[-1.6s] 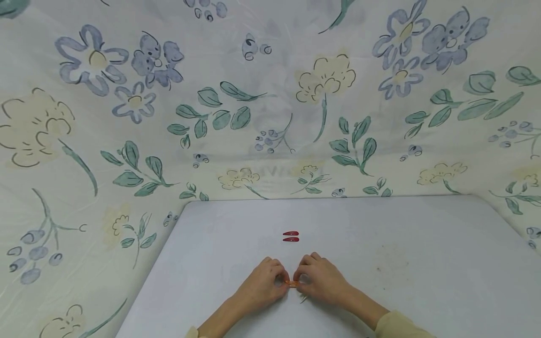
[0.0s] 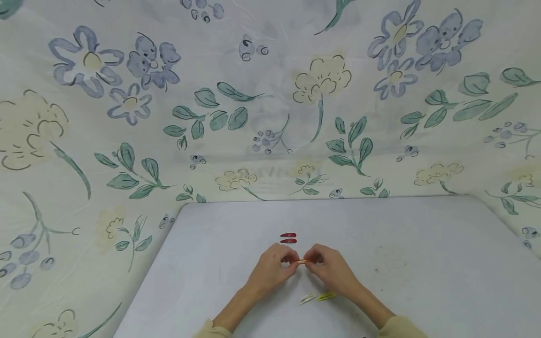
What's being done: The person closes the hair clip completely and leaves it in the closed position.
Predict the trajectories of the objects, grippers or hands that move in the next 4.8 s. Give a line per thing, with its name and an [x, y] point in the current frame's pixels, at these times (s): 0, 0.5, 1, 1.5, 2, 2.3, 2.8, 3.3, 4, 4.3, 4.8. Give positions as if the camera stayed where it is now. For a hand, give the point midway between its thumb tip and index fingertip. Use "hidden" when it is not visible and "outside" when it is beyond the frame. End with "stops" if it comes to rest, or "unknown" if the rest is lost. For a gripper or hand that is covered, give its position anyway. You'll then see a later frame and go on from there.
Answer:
orange hair clip: [302, 262] [308, 256] [310, 251] [313, 245] [315, 239] stops
left hand: [284, 261] [291, 256] [292, 251] [295, 244] [297, 238] stops
right hand: [291, 259] [298, 255] [299, 252] [303, 244] [305, 238] stops

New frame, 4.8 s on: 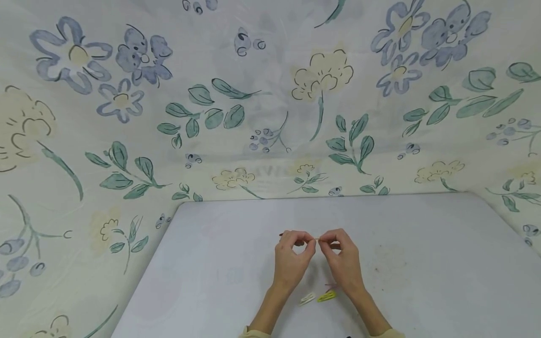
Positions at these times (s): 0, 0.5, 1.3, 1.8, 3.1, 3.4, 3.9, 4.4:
orange hair clip: [317, 239] [315, 239] [314, 240] [308, 228] [312, 234] stops
left hand: [299, 240] [297, 240] [296, 238] [289, 227] [294, 232] stops
right hand: [306, 239] [304, 239] [301, 238] [297, 227] [301, 232] stops

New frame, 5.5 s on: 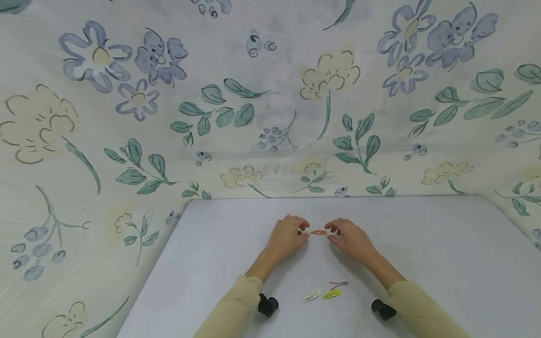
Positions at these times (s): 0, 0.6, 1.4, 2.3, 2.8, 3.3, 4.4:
left hand: [294, 230] [291, 240] [288, 259] [295, 291] [295, 296] [296, 297] [295, 293]
right hand: [313, 232] [311, 241] [307, 261] [304, 288] stops

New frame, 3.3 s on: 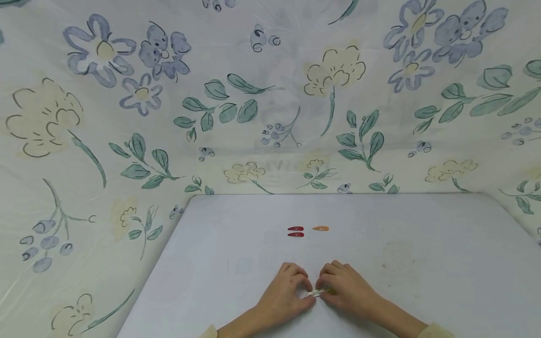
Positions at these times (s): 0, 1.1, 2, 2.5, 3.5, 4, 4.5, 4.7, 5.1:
white hair clip: [316, 293] [315, 290] [318, 271] [320, 259] [324, 232] [324, 227] stops
left hand: [298, 293] [297, 288] [298, 268] [302, 257] [307, 231] [307, 228] stops
right hand: [305, 290] [305, 287] [309, 271] [311, 259] [314, 232] [313, 227] stops

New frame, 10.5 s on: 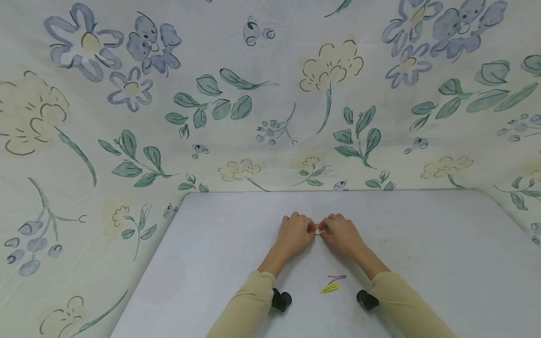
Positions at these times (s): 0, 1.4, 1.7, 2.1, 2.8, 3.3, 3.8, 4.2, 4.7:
left hand: [299, 230] [299, 231] [297, 233] [299, 242] [310, 270] [315, 273] [315, 278] [315, 276] [313, 270]
right hand: [307, 231] [309, 231] [313, 229] [319, 236] [325, 264] [326, 273] [326, 277] [326, 276] [325, 271]

